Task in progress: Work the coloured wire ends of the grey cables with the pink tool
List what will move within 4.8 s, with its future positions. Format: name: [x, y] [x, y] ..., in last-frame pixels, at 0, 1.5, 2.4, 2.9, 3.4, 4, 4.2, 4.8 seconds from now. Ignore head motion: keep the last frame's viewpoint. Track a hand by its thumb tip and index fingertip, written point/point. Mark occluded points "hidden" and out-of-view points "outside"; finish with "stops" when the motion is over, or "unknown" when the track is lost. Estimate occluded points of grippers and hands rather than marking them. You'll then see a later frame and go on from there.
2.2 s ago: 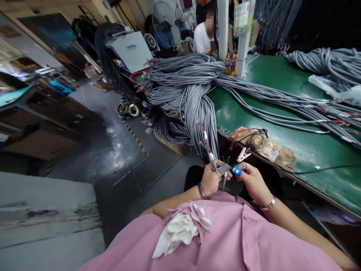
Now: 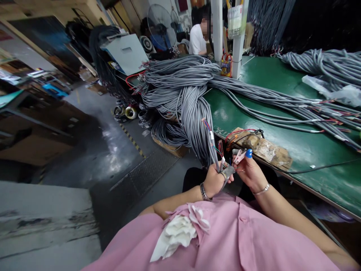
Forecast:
grey cable with coloured wire ends: [218, 164] [218, 164] [218, 168] [213, 168] [209, 166] [216, 162] stops
left hand: [233, 167]/[232, 174] [232, 167]/[231, 172] [232, 176]/[229, 181] [229, 175]/[227, 182] [222, 166]/[223, 171] [234, 166]/[232, 171] stops
right hand: [247, 151]/[237, 155] [250, 151]/[238, 155] [234, 173]/[231, 173] [228, 170]/[229, 173] [230, 170]/[230, 172] [247, 155]/[238, 161] [248, 154]/[238, 161] [251, 151]/[238, 156]

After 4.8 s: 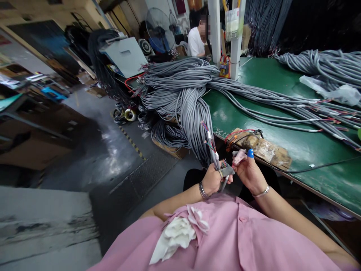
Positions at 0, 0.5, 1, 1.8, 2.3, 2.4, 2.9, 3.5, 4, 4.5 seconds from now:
grey cable with coloured wire ends: [218, 164] [216, 165] [218, 166] [221, 165] [219, 164] [219, 164] [218, 165] [222, 176] [196, 176] [194, 172]
left hand: [233, 167]/[232, 173] [231, 168]/[230, 173] [233, 168]/[232, 175] [235, 168]/[235, 173] [234, 166]/[231, 172] [234, 166]/[230, 172] [232, 171]/[230, 177] [223, 179]/[223, 177] [207, 173]/[211, 175] [208, 173]/[211, 175]
right hand: [251, 151]/[238, 156] [247, 155]/[241, 160] [248, 153]/[238, 155] [246, 153]/[238, 155] [245, 153]/[240, 153] [244, 153]/[240, 153] [250, 154]/[239, 157] [245, 172]/[241, 171] [232, 180]/[229, 178] unknown

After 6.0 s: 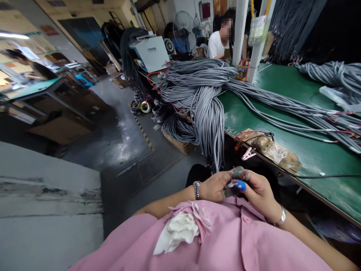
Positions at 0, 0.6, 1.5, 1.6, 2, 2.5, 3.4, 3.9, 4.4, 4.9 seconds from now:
grey cable with coloured wire ends: [230, 183] [234, 169] [226, 173] [225, 173] [223, 174] [215, 167] [214, 166] [219, 165] [228, 160] [230, 161]
left hand: [235, 193]/[242, 176] [233, 181]/[236, 163] [236, 177]/[238, 173] [237, 179]/[236, 181] [239, 180]/[232, 181] [229, 168]/[226, 174] [228, 165]/[227, 171] [232, 165]/[228, 171] [241, 166]/[236, 169] [242, 167]/[237, 169]
right hand: [239, 184]/[235, 181] [232, 178]/[234, 172] [241, 174]/[238, 171] [241, 175]/[239, 173] [237, 169]/[240, 174] [236, 169]/[233, 168] [234, 173]/[235, 175] [256, 164]/[245, 168] [254, 151]/[244, 155] [256, 151]/[244, 154]

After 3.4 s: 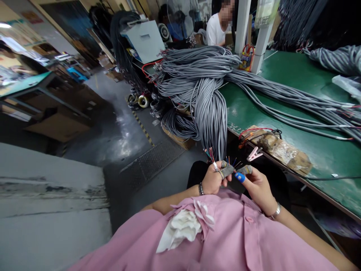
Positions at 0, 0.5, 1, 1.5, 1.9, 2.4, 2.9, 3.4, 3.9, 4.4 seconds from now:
grey cable with coloured wire ends: [217, 168] [222, 166] [232, 161] [234, 162] [230, 163] [235, 163] [229, 166] [231, 164] [228, 170] [227, 172]
left hand: [233, 167]/[231, 173] [237, 168]/[233, 173] [247, 169]/[241, 171] [248, 169]/[243, 171] [246, 168]/[240, 173] [252, 167]/[244, 173] [247, 169]/[239, 175] [248, 165]/[241, 173] [243, 170]/[238, 177] [244, 175]/[239, 178]
right hand: [239, 176]/[240, 177] [263, 165]/[251, 169] [261, 151]/[250, 155] [264, 151]/[250, 154] [263, 152]/[254, 155] [261, 151]/[253, 153] [263, 151]/[254, 154] [264, 151]/[252, 152] [252, 170]/[247, 169] [246, 172]/[246, 174]

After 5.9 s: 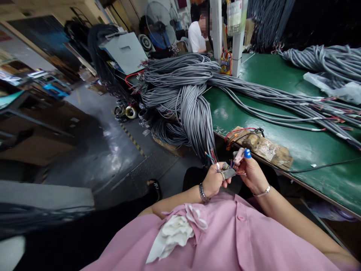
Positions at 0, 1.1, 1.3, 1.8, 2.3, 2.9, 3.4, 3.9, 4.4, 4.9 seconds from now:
grey cable with coloured wire ends: [219, 168] [217, 168] [216, 172] [216, 173] [220, 180] [210, 172] [213, 173] [211, 172] [218, 164] [223, 164]
left hand: [235, 170]/[230, 177] [233, 168]/[227, 175] [231, 172]/[226, 178] [231, 175]/[227, 181] [236, 185]/[232, 188] [225, 170]/[224, 178] [229, 174]/[226, 182] [226, 170]/[224, 178] [234, 169]/[231, 175] [237, 168]/[232, 175]
right hand: [248, 151]/[238, 157] [251, 151]/[237, 157] [243, 162]/[234, 167] [234, 175]/[232, 174] [230, 174]/[232, 176] [232, 172]/[232, 173] [230, 171]/[229, 171] [232, 170]/[232, 172] [249, 151]/[238, 158] [248, 150]/[239, 154]

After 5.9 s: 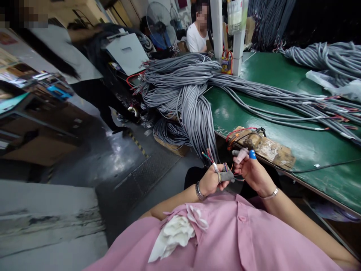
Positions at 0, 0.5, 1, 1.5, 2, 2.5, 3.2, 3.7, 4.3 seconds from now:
grey cable with coloured wire ends: [217, 169] [218, 168] [215, 172] [220, 169] [218, 176] [219, 171] [215, 175] [216, 176] [213, 172]
right hand: [249, 152]/[238, 157] [247, 152]/[241, 156] [247, 151]/[240, 156] [247, 151]/[239, 154] [241, 163]/[235, 166] [239, 172]/[237, 172] [230, 167]/[231, 172] [230, 172]/[232, 174] [229, 169]/[231, 171]

